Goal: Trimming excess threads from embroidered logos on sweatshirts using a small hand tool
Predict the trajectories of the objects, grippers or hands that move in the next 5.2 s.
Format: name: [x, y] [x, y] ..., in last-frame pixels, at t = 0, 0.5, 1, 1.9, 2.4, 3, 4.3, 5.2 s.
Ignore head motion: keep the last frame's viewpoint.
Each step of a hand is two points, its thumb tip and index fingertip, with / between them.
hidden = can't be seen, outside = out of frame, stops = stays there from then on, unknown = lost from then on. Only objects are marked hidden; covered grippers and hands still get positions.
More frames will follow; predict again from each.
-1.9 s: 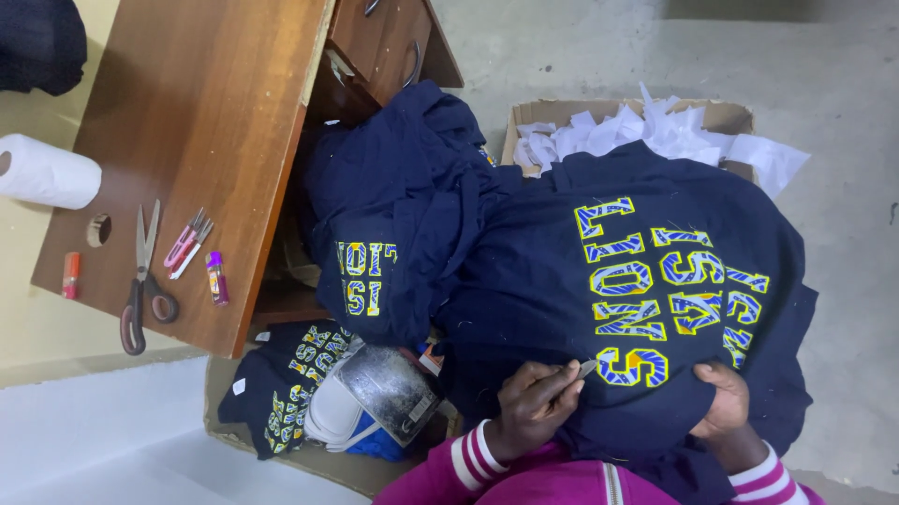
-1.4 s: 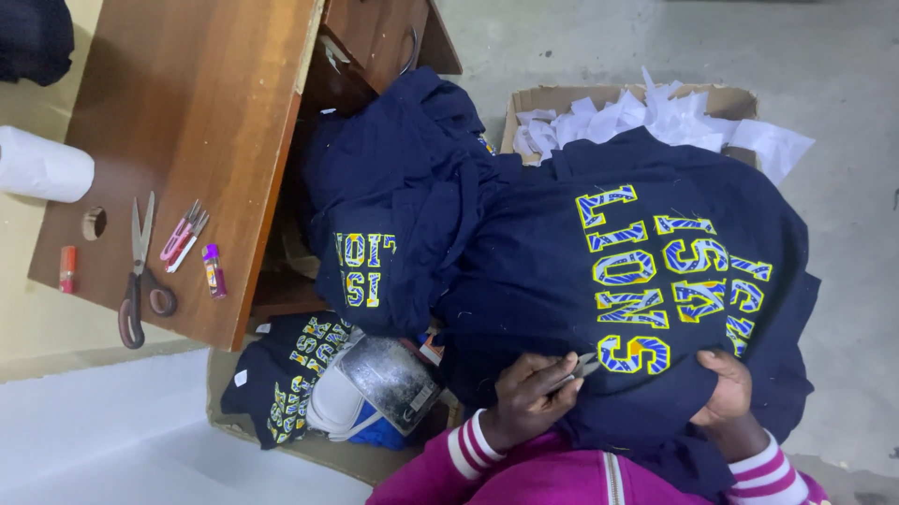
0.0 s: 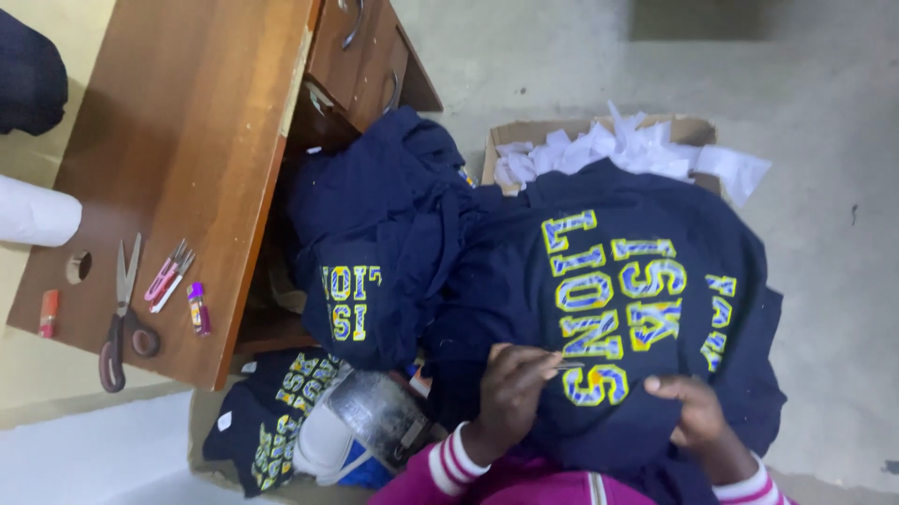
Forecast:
navy sweatshirt with ISK LIONS logo: [590, 302] [578, 315] [574, 315] [589, 322] [583, 330] [593, 342] [601, 341] [602, 345]
small metal thread snips: [559, 365] [673, 430] [583, 244] [601, 346] [534, 271] [550, 299] [537, 304] [532, 301]
left hand: [554, 369]/[561, 353] [640, 456]/[664, 462] [531, 213]/[537, 172] [589, 357]/[614, 336] [543, 282]/[526, 246] [561, 312]/[556, 270] [543, 314]/[539, 290] [543, 311]/[537, 286]
right hand: [648, 407]/[651, 387] [651, 413]/[636, 410] [635, 413]/[618, 399] [641, 272]/[613, 284] [613, 267]/[605, 284] [627, 295]/[614, 301] [645, 286]/[617, 300] [654, 302]/[634, 314]

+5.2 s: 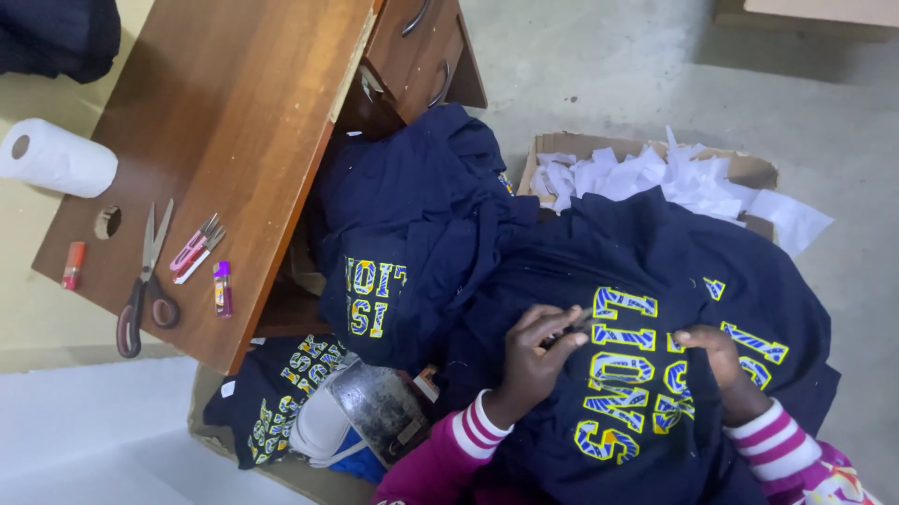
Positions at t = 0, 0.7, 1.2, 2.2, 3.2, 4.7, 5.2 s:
small metal thread snips: [573, 327] [589, 359] [610, 365] [592, 314] [606, 320] [586, 321] [576, 320]
left hand: [584, 339]/[581, 312] [591, 360]/[607, 348] [604, 376]/[628, 360] [601, 337]/[584, 285] [598, 329]/[603, 308] [587, 333]/[588, 309] [570, 333]/[572, 310]
right hand: [685, 337]/[662, 347] [637, 327]/[622, 322] [640, 327]/[625, 321] [659, 348]/[645, 324] [653, 324]/[639, 316] [658, 321]/[635, 325] [658, 320]/[630, 326]

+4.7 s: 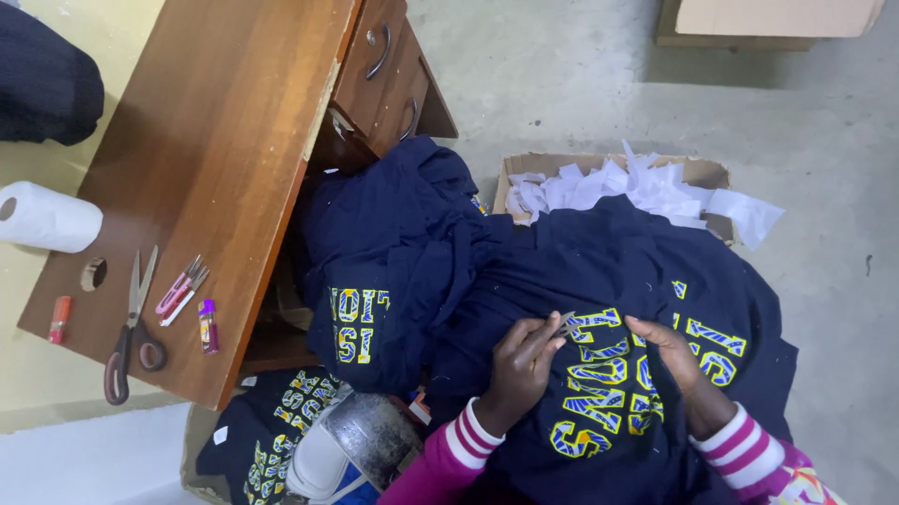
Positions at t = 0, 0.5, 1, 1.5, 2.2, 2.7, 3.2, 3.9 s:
small metal thread snips: [560, 327] [551, 327] [550, 329] [551, 329] [551, 329] [553, 331] [592, 320] [588, 314]
left hand: [562, 338]/[561, 315] [547, 341]/[546, 317] [549, 341]/[547, 320] [549, 340]/[547, 319] [547, 341]/[548, 321] [548, 342]/[548, 322] [589, 326]/[593, 302] [585, 326]/[589, 302]
right hand: [636, 323]/[616, 329] [635, 322]/[610, 330] [635, 322]/[609, 332] [636, 324]/[611, 332] [636, 322]/[613, 331] [636, 325]/[614, 331] [624, 351]/[615, 331] [641, 322]/[629, 326]

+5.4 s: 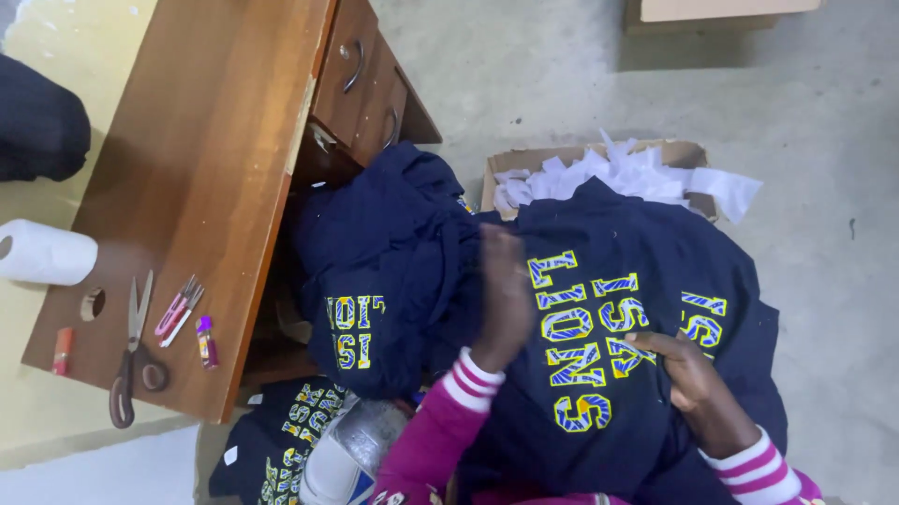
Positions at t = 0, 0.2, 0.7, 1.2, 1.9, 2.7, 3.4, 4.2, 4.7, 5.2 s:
navy sweatshirt with ISK LIONS logo: [576, 331] [580, 337] [563, 346] [566, 338] [568, 337] [567, 336] [572, 354] [577, 351] [576, 349] [570, 339]
small metal thread snips: hidden hidden [570, 385] [566, 354] [573, 351] [566, 349] [528, 360] [527, 358] [521, 355] [517, 343]
left hand: [531, 296]/[536, 270] [560, 343]/[576, 319] [569, 387]/[592, 382] [562, 379]/[560, 342] [560, 377]/[568, 338] [560, 371]/[562, 338] [528, 379]/[520, 344] [529, 382]/[520, 352] [523, 377]/[512, 348] [521, 371]/[512, 343]
right hand: [642, 342]/[627, 341] [649, 356]/[634, 345] [600, 353]/[595, 357] [618, 331]/[603, 333] [623, 329]/[599, 337] [623, 332]/[597, 337] [635, 340]/[604, 342] [642, 336]/[614, 331] stops

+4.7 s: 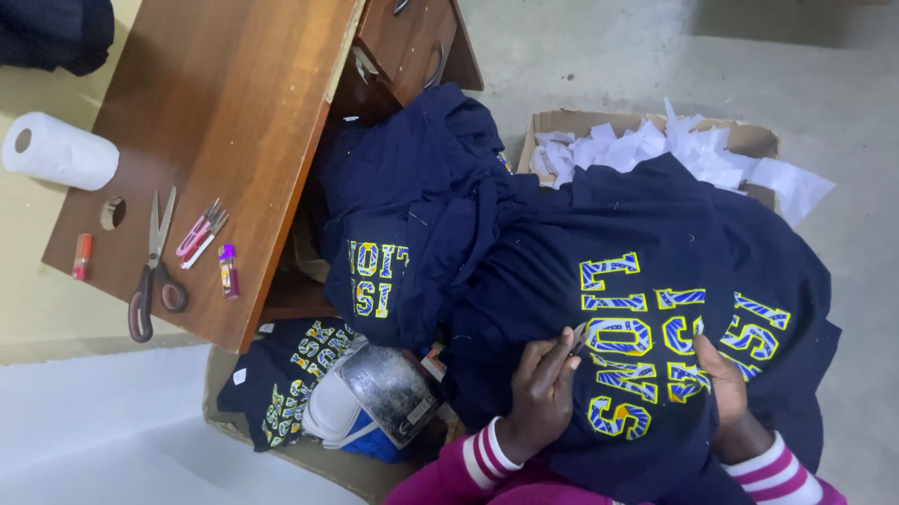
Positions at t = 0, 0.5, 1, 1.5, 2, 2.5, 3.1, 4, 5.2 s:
navy sweatshirt with ISK LIONS logo: [621, 339] [616, 328] [608, 316] [608, 319] [615, 288] [615, 283] [615, 281] [605, 276] [609, 305]
small metal thread snips: [577, 339] [575, 326] [616, 469] [634, 469] [651, 468] [596, 404] [555, 376] [637, 354] hidden
left hand: [574, 362]/[571, 331] [572, 355]/[571, 326] [631, 484]/[655, 484] [614, 365]/[638, 368] [638, 454]/[694, 443] [616, 415]/[645, 421] [585, 381]/[589, 362] [622, 369]/[640, 344] [605, 208]/[613, 183]
right hand: [699, 343]/[665, 327] [694, 342]/[661, 330] [683, 367]/[668, 353] [677, 398]/[663, 359] [705, 311]/[665, 299] [688, 372]/[672, 360] [693, 372]/[678, 357] [678, 359]/[663, 349] [658, 401]/[640, 368]

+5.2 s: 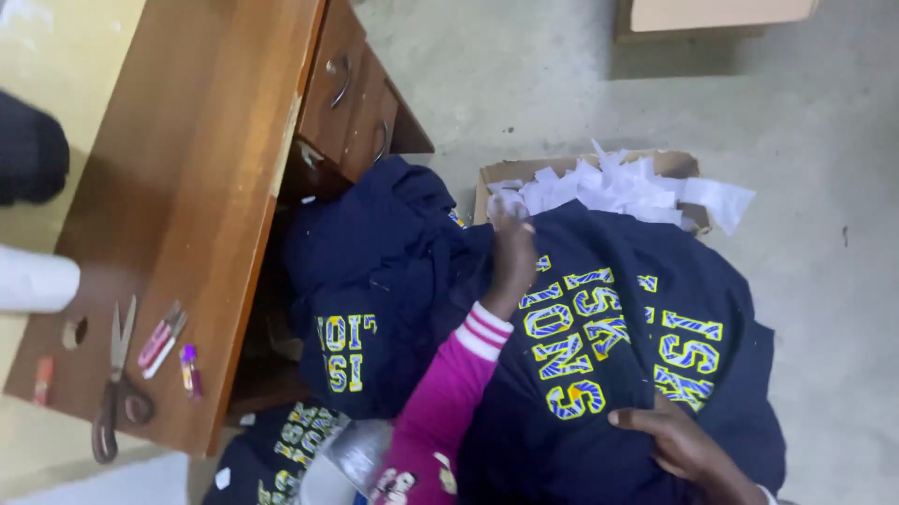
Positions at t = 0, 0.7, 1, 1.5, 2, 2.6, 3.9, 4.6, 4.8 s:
navy sweatshirt with ISK LIONS logo: [556, 331] [558, 341] [563, 344] [562, 350] [567, 354] [563, 358] [536, 346] [643, 386] [642, 387]
small metal thread snips: hidden [521, 300] [552, 297] [557, 306] [542, 290] [535, 287] [475, 398] hidden hidden
left hand: [537, 241]/[540, 217] [549, 320]/[532, 314] [554, 313]/[554, 285] [557, 317]/[559, 293] [546, 302]/[541, 276] [539, 298]/[533, 274] [510, 420]/[499, 363] [501, 388]/[512, 371] [493, 353]/[502, 325]
right hand: [616, 419]/[598, 388] [603, 312]/[591, 303] [607, 320]/[596, 301] [603, 335]/[595, 316] [637, 334]/[611, 324] [642, 345]/[618, 327] [618, 387]/[605, 373] [773, 424]/[804, 423] [795, 418]/[832, 378]

